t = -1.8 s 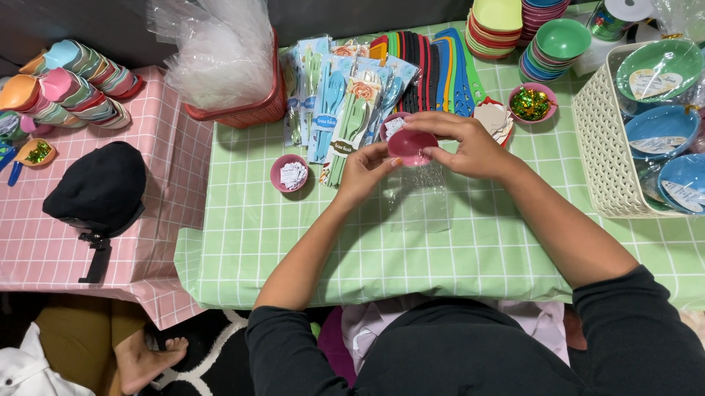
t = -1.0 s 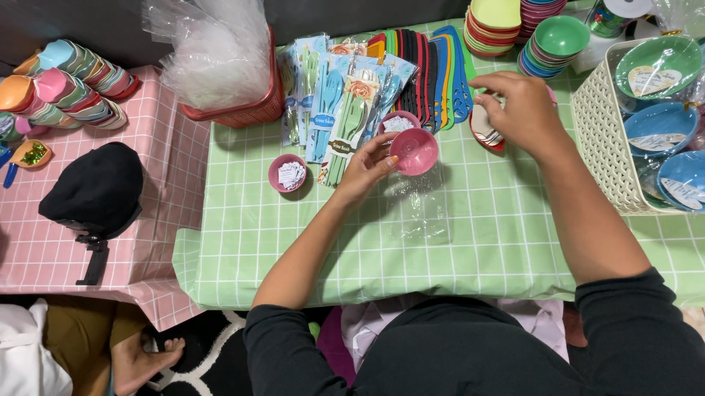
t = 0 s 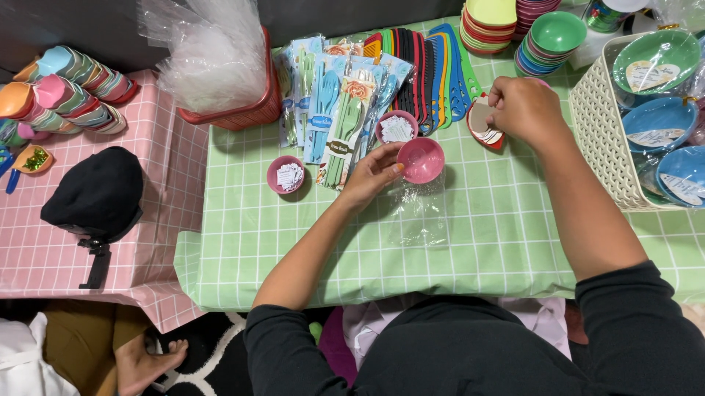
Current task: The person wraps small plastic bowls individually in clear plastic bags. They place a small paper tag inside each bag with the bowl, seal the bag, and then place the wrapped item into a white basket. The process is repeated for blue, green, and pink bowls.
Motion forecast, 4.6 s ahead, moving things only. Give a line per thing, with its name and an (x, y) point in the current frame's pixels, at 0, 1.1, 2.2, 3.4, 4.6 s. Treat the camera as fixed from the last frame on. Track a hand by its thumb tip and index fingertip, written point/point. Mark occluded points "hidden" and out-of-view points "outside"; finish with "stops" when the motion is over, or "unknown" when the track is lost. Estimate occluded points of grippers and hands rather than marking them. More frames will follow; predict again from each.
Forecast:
small pink plastic bowl: (420, 161) (413, 148) (408, 147) (410, 152) (413, 166)
clear plastic bag: (420, 209) (428, 196) (426, 195) (421, 194) (427, 198)
heart-shaped paper tag: (481, 117) (411, 136) (406, 142) (409, 146) (413, 161)
left hand: (404, 171)/(404, 146) (398, 162)/(392, 137) (395, 160)/(388, 136) (390, 152)/(392, 133) (387, 151)/(386, 153)
right hand: (494, 121)/(495, 109) (426, 127)/(418, 129) (413, 128)/(413, 120) (423, 131)/(412, 125) (421, 134)/(423, 142)

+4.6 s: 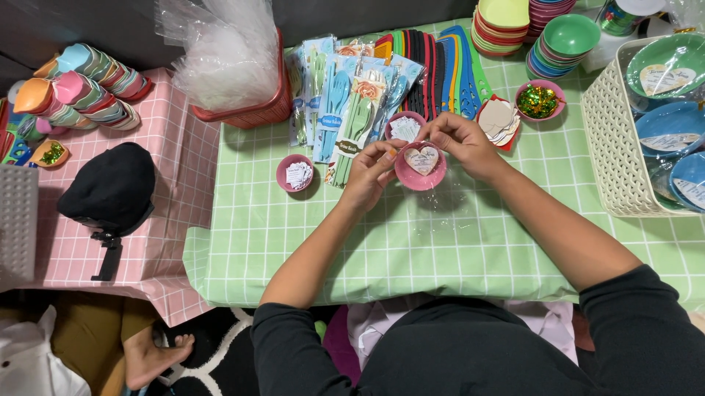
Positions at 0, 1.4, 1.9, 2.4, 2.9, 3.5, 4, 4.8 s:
small pink plastic bowl: (421, 166) (400, 197) (406, 200) (413, 173) (417, 168) (429, 162) (436, 158) (424, 185)
clear plastic bag: (434, 198) (402, 185) (405, 187) (414, 172) (423, 162) (432, 146) (440, 143) (430, 173)
heart-shaped paper tag: (421, 161) (408, 196) (412, 197) (421, 173) (424, 170) (434, 163) (445, 160) (429, 188)
left hand: (395, 150)/(394, 153) (387, 146)/(385, 148) (389, 148)/(387, 146) (404, 155)/(410, 144) (401, 153)/(415, 152) (402, 155)/(412, 142) (410, 168)/(413, 146) (420, 167)/(416, 134)
right hand: (430, 133)/(431, 142) (402, 172)/(411, 169) (402, 172)/(410, 169) (417, 147)/(425, 139) (433, 182)/(421, 105) (448, 123)/(454, 96) (453, 119)/(460, 101) (441, 147)/(443, 115)

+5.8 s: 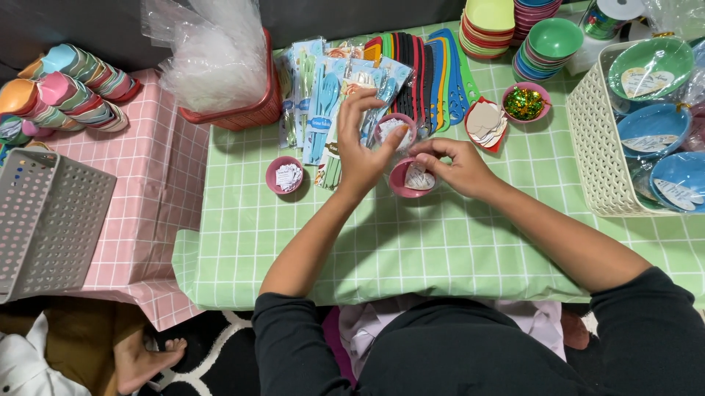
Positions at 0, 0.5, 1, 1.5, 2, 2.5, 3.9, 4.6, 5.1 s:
small pink plastic bowl: (412, 178) (414, 179) (416, 173) (420, 179) (427, 191) (425, 193) (427, 190) (430, 185) (440, 195)
clear plastic bag: (409, 165) (415, 165) (416, 165) (420, 172) (425, 183) (423, 187) (426, 181) (430, 177) (437, 185)
heart-shaped paper tag: (419, 177) (422, 176) (419, 172) (421, 178) (430, 189) (429, 194) (428, 189) (432, 185) (441, 199)
left hand: (406, 126)/(385, 106) (421, 112)/(414, 118) (408, 139)/(401, 133) (425, 152)/(419, 144) (425, 158)/(427, 155) (411, 150)/(416, 143) (427, 161)/(423, 153) (427, 157)/(425, 150) (433, 159)/(433, 155)
right hand: (416, 155)/(410, 150) (416, 157)/(411, 150) (427, 148)/(417, 145) (433, 150)/(422, 160) (439, 154)/(431, 170) (426, 164)/(429, 178) (432, 161)/(435, 177) (439, 157)/(430, 163) (435, 166)/(435, 180)

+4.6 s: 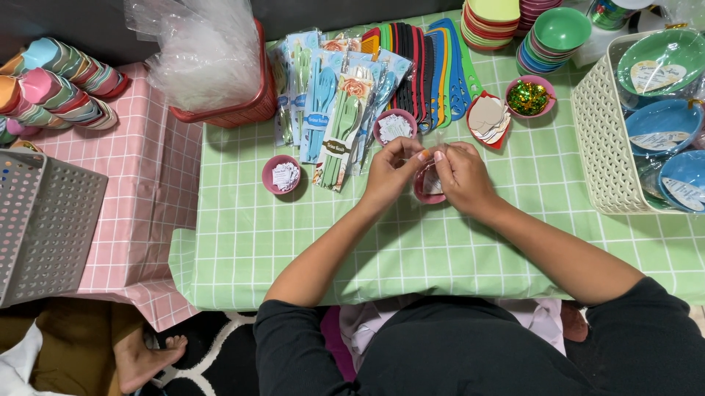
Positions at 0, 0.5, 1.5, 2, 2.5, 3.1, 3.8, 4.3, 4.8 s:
small pink plastic bowl: (432, 184) (442, 194) (439, 188) (435, 193) (443, 188) (448, 191) (448, 175) (454, 212) (457, 210)
clear plastic bag: (432, 175) (439, 183) (436, 177) (433, 185) (440, 180) (442, 182) (449, 166) (455, 205) (456, 205)
heart-shaped paper tag: (434, 184) (443, 197) (440, 191) (436, 196) hidden hidden hidden (460, 209) (461, 210)
left hand: (429, 155)/(426, 148) (435, 157)/(435, 152) (422, 155)/(404, 134) (428, 152)/(423, 146) (434, 159)/(431, 152) (430, 159)/(424, 149) (440, 160)/(430, 124) (457, 187)/(464, 189) (450, 194)/(455, 185)
right hand: (440, 154)/(431, 160) (436, 163)/(436, 177) (436, 159)/(444, 175) (432, 169)/(436, 176) (440, 158)/(439, 166) (437, 170)/(433, 170) (444, 154)/(428, 157) (440, 177)/(430, 175) (462, 159)/(449, 132)

